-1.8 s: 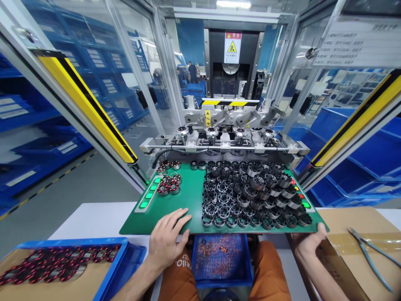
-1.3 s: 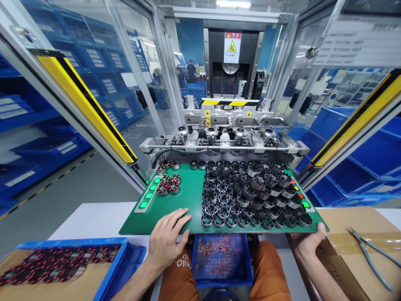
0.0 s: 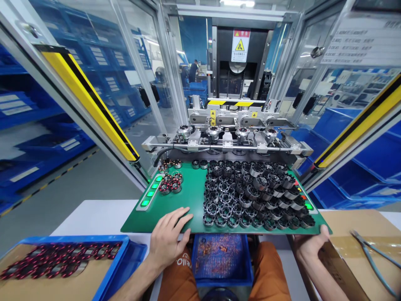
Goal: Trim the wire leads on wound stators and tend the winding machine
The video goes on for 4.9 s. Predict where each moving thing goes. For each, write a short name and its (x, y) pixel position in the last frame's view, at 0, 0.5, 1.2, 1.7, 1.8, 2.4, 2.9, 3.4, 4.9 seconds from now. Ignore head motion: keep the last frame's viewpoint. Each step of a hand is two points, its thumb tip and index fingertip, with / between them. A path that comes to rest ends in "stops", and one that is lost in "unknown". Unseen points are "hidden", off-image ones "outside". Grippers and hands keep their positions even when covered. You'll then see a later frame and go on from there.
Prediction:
left hand: (188, 226)/(192, 216) (188, 226)/(192, 217) (188, 226)/(192, 216) (188, 226)/(192, 216) (188, 226)/(192, 217) (187, 228)/(192, 217) (187, 229)/(192, 219) (202, 225)/(199, 214) (230, 215)/(226, 199)

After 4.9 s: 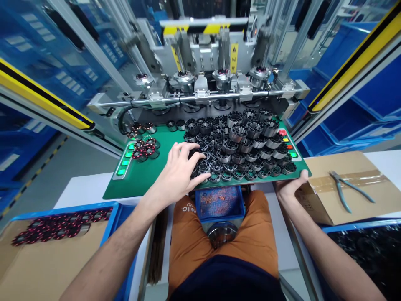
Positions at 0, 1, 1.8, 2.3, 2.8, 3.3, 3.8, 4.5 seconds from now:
left hand: (208, 172)/(203, 158) (171, 186)/(165, 171) (170, 190)/(170, 178) stops
right hand: (306, 170)/(289, 156) (306, 170)/(291, 158) (301, 169)/(292, 153) (300, 169)/(291, 154) (298, 169)/(291, 166) (294, 166)/(291, 164) (302, 164)/(289, 154) (303, 166)/(292, 159)

